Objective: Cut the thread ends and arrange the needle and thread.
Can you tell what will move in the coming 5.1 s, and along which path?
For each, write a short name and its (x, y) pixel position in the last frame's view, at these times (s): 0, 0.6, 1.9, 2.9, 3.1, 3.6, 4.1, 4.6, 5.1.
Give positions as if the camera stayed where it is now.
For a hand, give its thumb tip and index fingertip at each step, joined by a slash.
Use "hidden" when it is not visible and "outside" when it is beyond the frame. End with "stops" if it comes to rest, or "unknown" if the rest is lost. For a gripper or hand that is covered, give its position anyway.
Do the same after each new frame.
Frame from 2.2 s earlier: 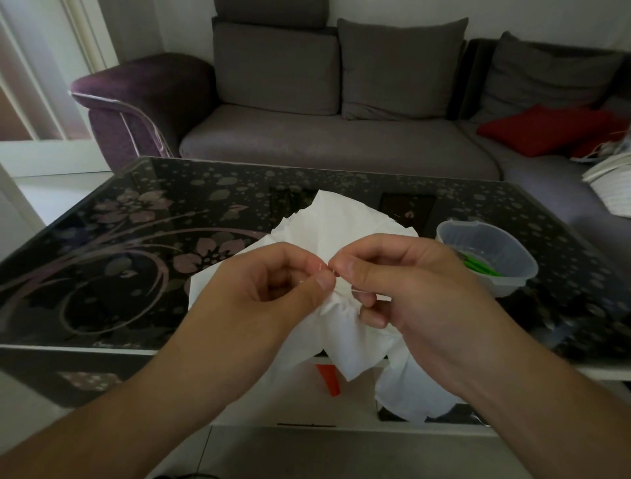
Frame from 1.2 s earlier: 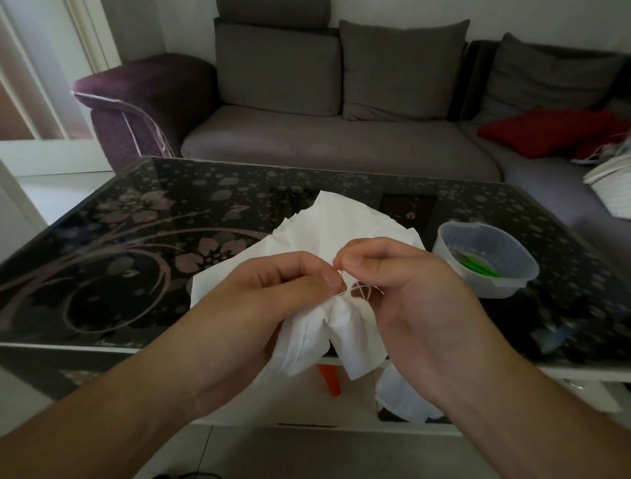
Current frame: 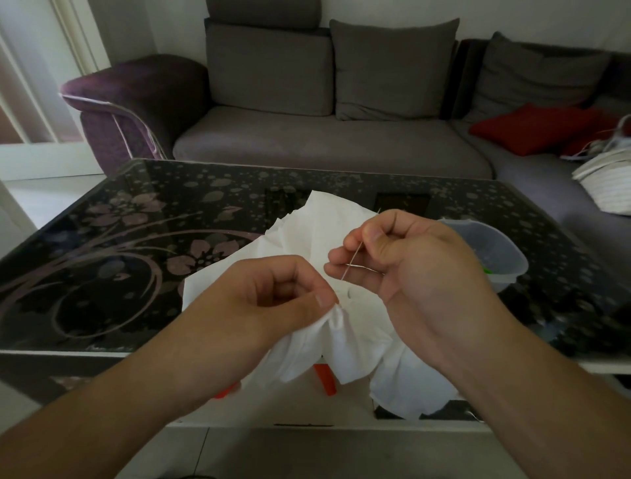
white cloth: (325, 296) (326, 297) (317, 298) (323, 306) (336, 306) (355, 303) (351, 304) (338, 302) (330, 302)
sewing needle with white thread: (366, 235) (360, 220) (331, 245) (330, 242) (331, 234) (356, 223) (328, 214) (293, 200) (292, 200)
green thread snips: (488, 271) (488, 271) (488, 271) (488, 271) (483, 262) (477, 253) (473, 210) (353, 284) (335, 288)
left hand: (330, 300)/(343, 308) (348, 318)/(349, 318) (318, 321)/(332, 334) (320, 275)/(345, 286) (322, 265)/(347, 268) (340, 258)/(365, 248) (321, 247)/(341, 251) (300, 233)/(317, 235) (298, 236)/(316, 236)
right hand: (364, 235)/(348, 243) (359, 231)/(346, 242) (335, 237)/(318, 247) (356, 236)/(339, 246) (450, 227)/(435, 222) (478, 260)/(488, 230) (479, 215)/(477, 224) (343, 289)/(342, 312) (321, 289)/(320, 308)

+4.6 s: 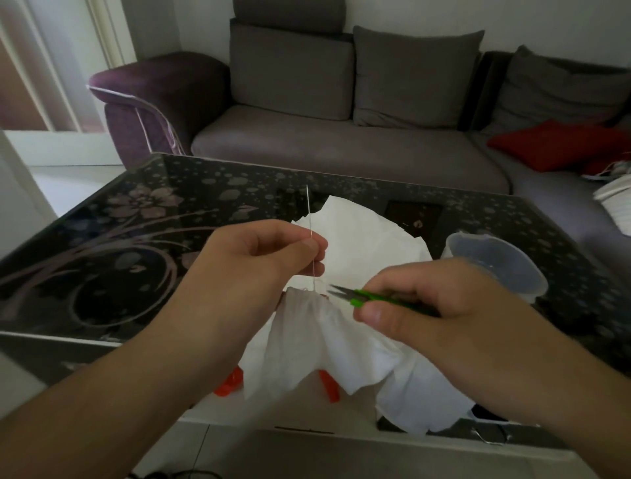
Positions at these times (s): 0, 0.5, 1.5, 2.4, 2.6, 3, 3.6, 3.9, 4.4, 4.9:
white cloth: (345, 311) (337, 311) (325, 310) stops
sewing needle with white thread: (310, 208) (309, 209) (316, 236) (359, 280) (377, 276) (438, 240) (446, 239) (430, 231) (413, 205) (424, 191)
green thread snips: (370, 299) (350, 301) (390, 258) (411, 248) (425, 248) (478, 240) (478, 270) (477, 284) hidden hidden
spool of white thread: hidden hidden hidden hidden hidden hidden (457, 266) (470, 246) (412, 237) (374, 245)
left hand: (314, 242)/(332, 246) (313, 245)/(331, 246) (310, 264)/(325, 264) (353, 310)/(365, 310) (381, 284)/(393, 288) (424, 259)/(443, 269) (439, 259)/(453, 267) (426, 250)/(443, 257) (408, 237)/(428, 245) (378, 248)/(401, 239)
right hand: (358, 304)/(354, 326) (333, 300)/(331, 320) (345, 282)/(335, 273) (365, 266)/(363, 270) (379, 269)/(379, 275) (479, 246)/(475, 256) (464, 273)/(471, 272) (467, 248)/(474, 243) (420, 246)/(410, 228) (423, 196)/(409, 195)

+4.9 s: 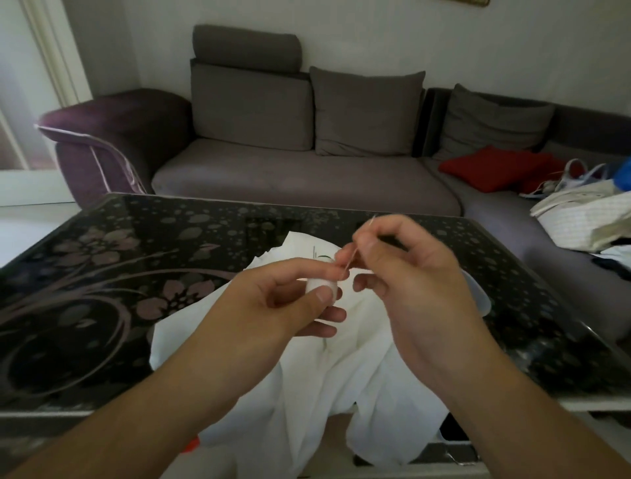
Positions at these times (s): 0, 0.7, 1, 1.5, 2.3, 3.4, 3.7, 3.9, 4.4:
sewing needle with white thread: (361, 237) (348, 275) (343, 294) (339, 299) (348, 296) (355, 261) (385, 263) (407, 265) (432, 271)
spool of white thread: (321, 288) (320, 288) (314, 297) (304, 296) (317, 296) (339, 289) (381, 290) (403, 292) (436, 291)
left hand: (325, 291)/(345, 282) (322, 301)/(323, 269) (312, 305)/(327, 279) (304, 300)/(319, 280) (318, 303)/(330, 278) (360, 306)/(336, 278) (392, 307)/(373, 284) (414, 308)/(396, 286) (400, 298)/(412, 282)
right hand: (361, 240)/(348, 241) (359, 269)/(346, 273) (354, 287)/(343, 293) (349, 299)/(345, 301) (359, 294)/(359, 302) (342, 280)/(340, 282) (376, 279)/(382, 273) (396, 282)/(406, 277) (433, 282)/(436, 282)

